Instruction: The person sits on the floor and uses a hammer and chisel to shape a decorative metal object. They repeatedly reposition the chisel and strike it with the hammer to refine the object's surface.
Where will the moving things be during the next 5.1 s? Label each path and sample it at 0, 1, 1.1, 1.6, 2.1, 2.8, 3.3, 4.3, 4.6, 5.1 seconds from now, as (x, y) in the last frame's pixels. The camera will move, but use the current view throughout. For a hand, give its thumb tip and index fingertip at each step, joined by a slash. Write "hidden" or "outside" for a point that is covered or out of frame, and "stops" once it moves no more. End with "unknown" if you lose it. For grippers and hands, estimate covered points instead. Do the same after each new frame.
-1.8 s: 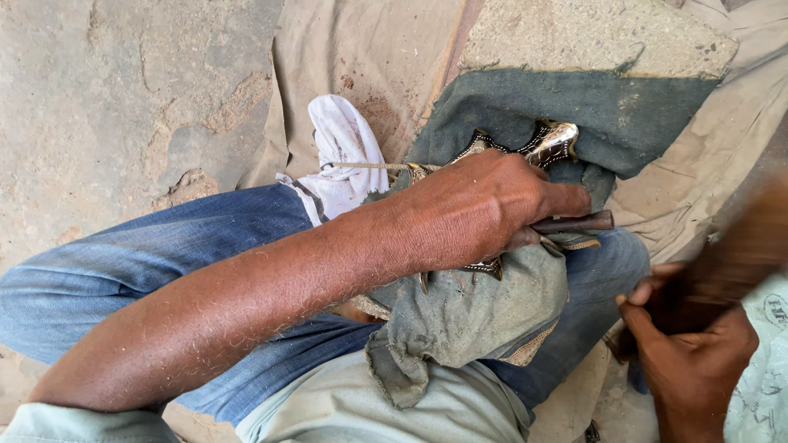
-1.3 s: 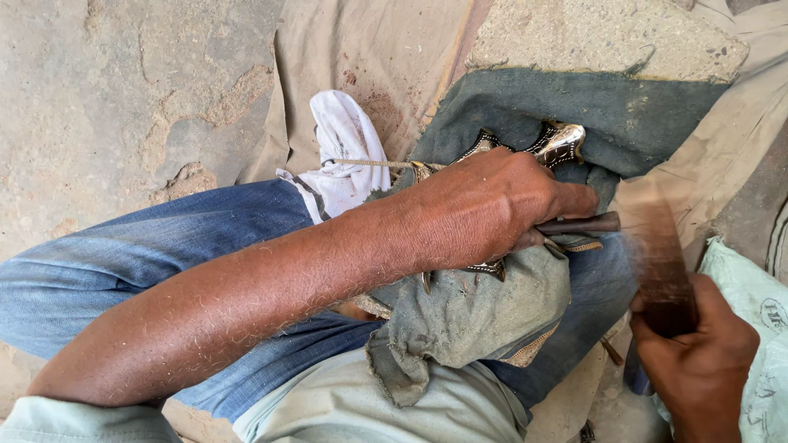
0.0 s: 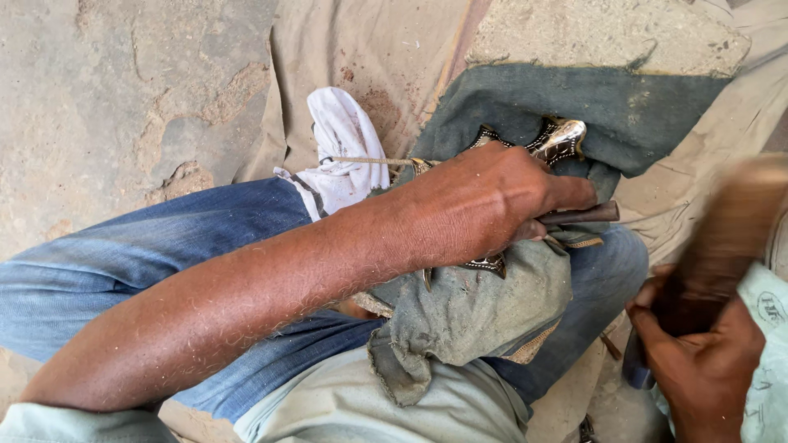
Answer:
wooden mallet stick: (720, 252) (699, 255) (743, 280) (694, 263) (681, 266) (740, 280) (673, 257) (742, 269) (681, 244) (735, 268)
left hand: (547, 222)/(599, 192) (543, 222)/(596, 188) (540, 217)/(595, 190) (544, 241)/(592, 190) (538, 249)/(602, 197) stops
right hand: (642, 314)/(660, 288) (648, 311)/(671, 285) (654, 307)/(680, 280) (658, 318)/(683, 294) (651, 320)/(677, 296) (640, 315)/(666, 288) (637, 305)/(662, 280) (635, 303)/(660, 281) (637, 309)/(656, 286) (643, 309)/(664, 278)

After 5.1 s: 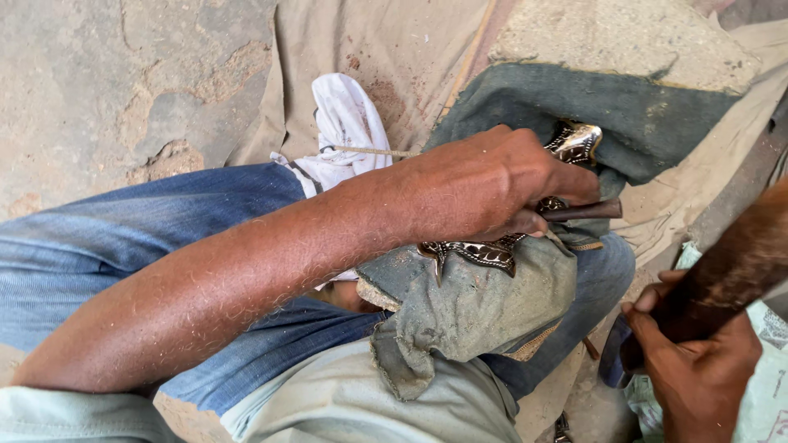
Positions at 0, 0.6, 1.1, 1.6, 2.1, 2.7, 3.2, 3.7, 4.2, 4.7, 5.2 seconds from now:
wooden mallet stick: (723, 277) (666, 259) (708, 360) (718, 347) (725, 318) (652, 282) (710, 297) (580, 336) (516, 386) stops
dark metal chisel: (576, 212) (566, 221) (597, 221) (598, 221) (599, 224) (593, 229) (593, 229) hidden hidden hidden hidden
engraved black and gold metal ornament: (505, 196) (505, 196) (505, 196) (505, 196) (505, 196) (505, 196) (505, 196) (505, 196) (499, 189) (506, 207) (503, 226)
beige stone slab: (613, 39) (613, 39) (613, 39) (613, 39) (613, 39) (613, 39) (613, 39) (613, 39) (613, 39) (582, 2) (562, 32)
left hand: (546, 246)/(604, 193) (542, 243)/(584, 207) (561, 242)/(599, 209) (562, 243)/(603, 207) (564, 245)/(608, 208) (561, 243)/(607, 212) (560, 239)/(611, 211) (538, 227)/(581, 186) (457, 220)/(465, 142) (501, 271)/(453, 182) (503, 289)/(459, 194)
right hand: (634, 313)/(656, 284) (631, 319)/(653, 303) (655, 348)/(695, 309) (647, 323)/(672, 331) (631, 333)/(655, 320) (630, 338)/(650, 328) (633, 337)/(653, 333) (546, 359)/(570, 339) (581, 301)/(599, 286) (617, 35)/outside (587, 27)/outside

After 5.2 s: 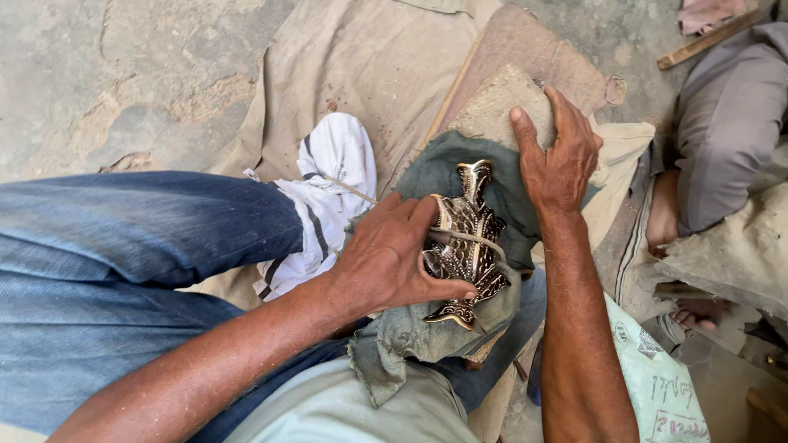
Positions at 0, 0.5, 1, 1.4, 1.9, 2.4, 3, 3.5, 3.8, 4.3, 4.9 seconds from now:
wooden mallet stick: (480, 372) (480, 372) (480, 372) (480, 372) (523, 347) (548, 352) (639, 312) (638, 315) (612, 310) (617, 307) (631, 299)
dark metal chisel: hidden hidden (425, 400) (426, 230) (475, 243) (500, 255) (508, 274) stops
beige stone slab: (502, 113) (523, 135) stops
left hand: (466, 296)/(434, 220) (378, 246)/(405, 209) (403, 402)/(432, 386) (431, 264)/(439, 236) (463, 269)/(490, 233) (481, 283)/(513, 241) (484, 301)/(523, 263) (484, 299)/(518, 262) (483, 301)/(520, 265) (484, 300)/(520, 263) (487, 299)/(524, 256)
right hand: (521, 113)/(554, 89) (518, 264)/(523, 254) (448, 279)/(453, 266) (450, 287)/(458, 270) (506, 319)/(524, 290) (544, 359)/(546, 345) (575, 373)/(587, 348) (603, 375)/(616, 343) (597, 366)/(611, 333) (593, 368)/(605, 340) (610, 349)/(615, 331)

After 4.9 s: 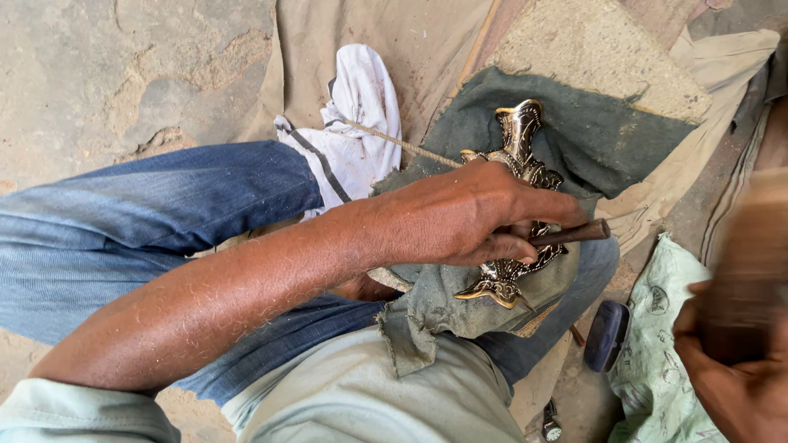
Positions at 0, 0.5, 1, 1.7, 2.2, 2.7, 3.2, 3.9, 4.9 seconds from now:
wooden mallet stick: (749, 271) (691, 274) (751, 264) (677, 259) (733, 298) (664, 251) (719, 264) (673, 239) (729, 280)
dark metal chisel: (568, 235) (567, 232) (566, 227) (565, 225) (565, 220) (564, 220) (562, 215) (561, 211) (560, 207)
left hand: (537, 267)/(588, 214) (537, 267)/(589, 211) (538, 264)/(585, 214) (533, 262)/(575, 210) (534, 258)/(579, 203) (531, 251)/(583, 196) (527, 246)/(577, 188) (525, 243)/(573, 179) (530, 242)/(573, 185)
right hand: (700, 318)/(708, 297) (670, 329)/(689, 294) (677, 315)/(690, 283) (670, 323)/(682, 285) (673, 310)/(695, 282) (663, 309)/(676, 278) (670, 280)/(685, 250) (665, 301)/(685, 267) (680, 294)/(719, 260)

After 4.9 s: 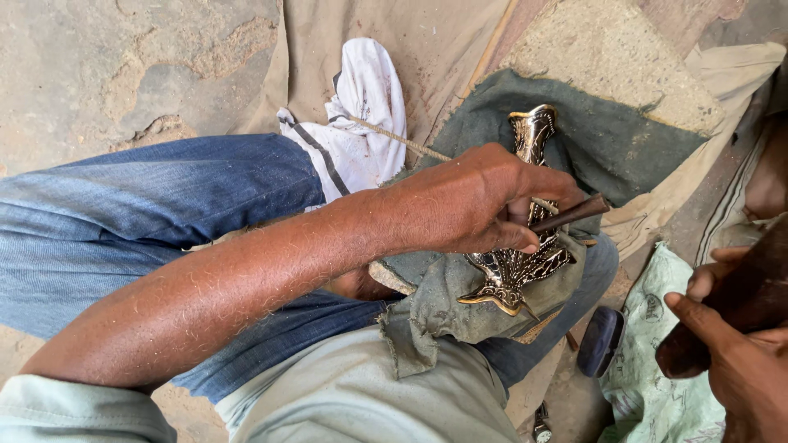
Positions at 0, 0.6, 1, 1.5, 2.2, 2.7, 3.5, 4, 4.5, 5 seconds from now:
wooden mallet stick: (739, 298) (687, 245) (740, 223) (685, 241) (747, 245) (678, 262) (737, 272) (708, 275) (730, 283) (697, 283)
dark metal chisel: (569, 215) (566, 216) (566, 212) (565, 212) (569, 214) (572, 218) (575, 224) (573, 230) (572, 235) (571, 238)
left hand: (536, 250)/(583, 194) (531, 248)/(579, 194) (532, 248)/(574, 193) (535, 244)/(578, 192) (534, 245)/(580, 188) (535, 250)/(587, 198) (535, 255)/(594, 221) (534, 259)/(597, 228) stops
right hand: (679, 305)/(718, 272) (672, 315)/(690, 285) (686, 302)/(714, 268) (676, 317)/(685, 285) (677, 319)/(704, 283) (704, 309)/(702, 292) (662, 324)/(689, 298) (645, 322)/(668, 301) (642, 316)/(663, 300) (649, 323)/(670, 312)

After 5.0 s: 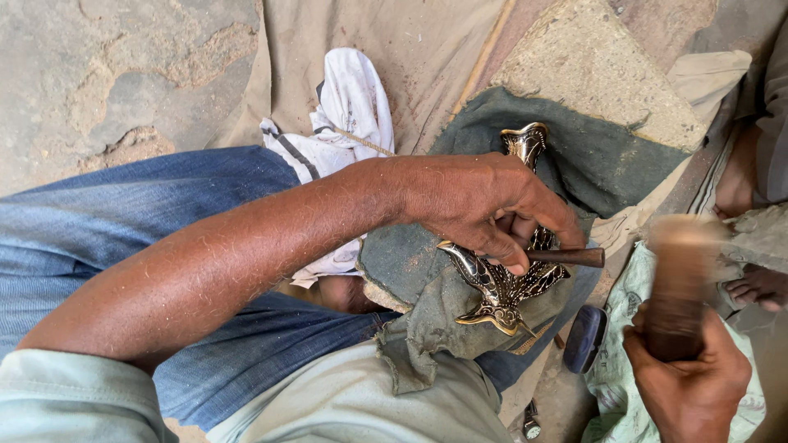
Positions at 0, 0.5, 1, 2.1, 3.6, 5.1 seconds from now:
wooden mallet stick: (678, 290) (725, 318) (669, 300) (693, 398) (695, 316) (744, 419)
dark metal chisel: (564, 256) (564, 260) (562, 264) (564, 299) (573, 282) (574, 279)
left hand: (524, 280)/(586, 250) (522, 281)/(586, 257) (519, 280)/(585, 260) (536, 320)/(581, 286) (542, 311)/(586, 268) (542, 309)/(584, 268)
right hand: (633, 329)/(653, 318) (633, 327)/(649, 323) (649, 336)/(666, 333) (619, 386)/(662, 369) (687, 393)/(705, 357) (722, 389)/(736, 380)

